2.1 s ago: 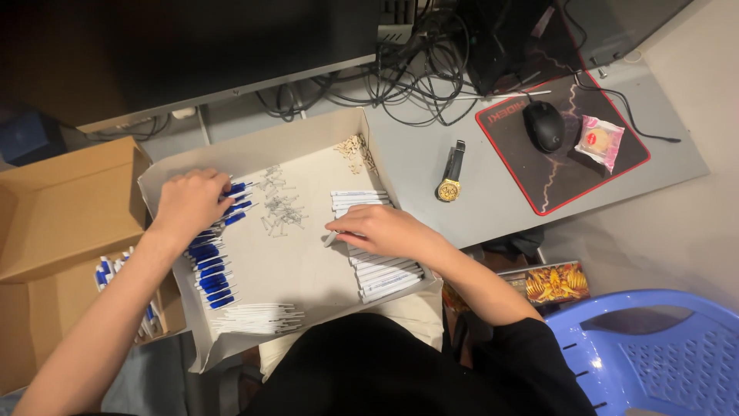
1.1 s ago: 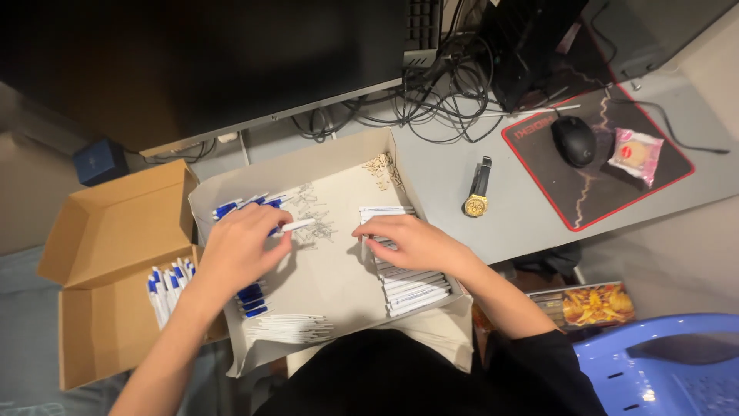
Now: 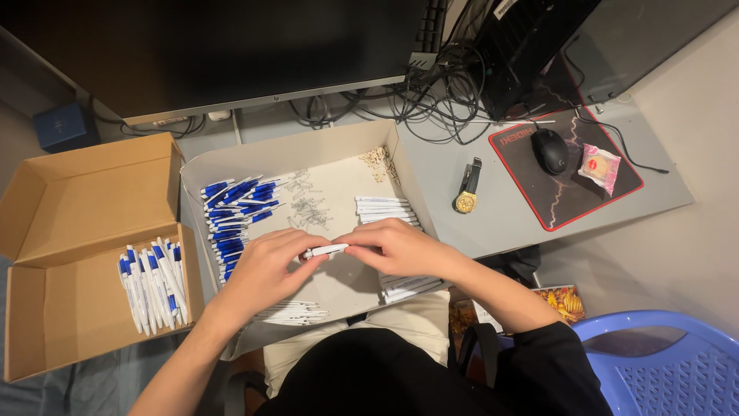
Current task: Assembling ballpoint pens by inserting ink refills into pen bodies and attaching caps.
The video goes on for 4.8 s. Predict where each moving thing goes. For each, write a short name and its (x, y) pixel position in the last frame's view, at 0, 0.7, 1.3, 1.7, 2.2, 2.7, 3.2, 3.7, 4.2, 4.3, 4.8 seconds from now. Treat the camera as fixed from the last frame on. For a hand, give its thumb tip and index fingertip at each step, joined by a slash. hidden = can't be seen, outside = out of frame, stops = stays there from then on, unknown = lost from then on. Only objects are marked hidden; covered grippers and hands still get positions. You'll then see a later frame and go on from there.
blue and white pen cap section: (312, 253) (317, 256) (316, 255) (316, 257) (319, 257) (316, 256) (291, 264) (305, 264) stops
left hand: (320, 255)/(330, 247) (330, 257)/(339, 251) (328, 258)/(336, 252) (329, 261)/(338, 254) (330, 258)/(341, 251) (326, 258)/(340, 248) (298, 269)/(313, 253) (315, 268)/(328, 254) stops
right hand: (348, 248)/(334, 250) (349, 255)/(329, 242) (354, 255)/(325, 238) (352, 253)/(326, 232) (351, 255)/(324, 231) (352, 257)/(332, 233) (380, 256)/(365, 246) (376, 255)/(374, 256) (374, 254)/(386, 263) (375, 253)/(387, 263) (374, 256)/(377, 254)

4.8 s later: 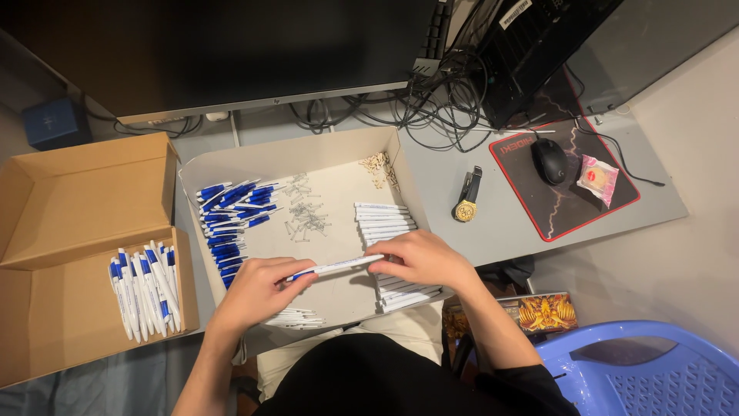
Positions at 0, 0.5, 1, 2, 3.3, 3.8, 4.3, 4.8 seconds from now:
right hand: (371, 267)/(374, 264) (375, 264)/(378, 260) (374, 262)/(374, 264) (374, 265)/(377, 266) (372, 263)/(376, 268) (370, 258)/(390, 274) (374, 261)/(374, 264) (373, 257)/(382, 269)

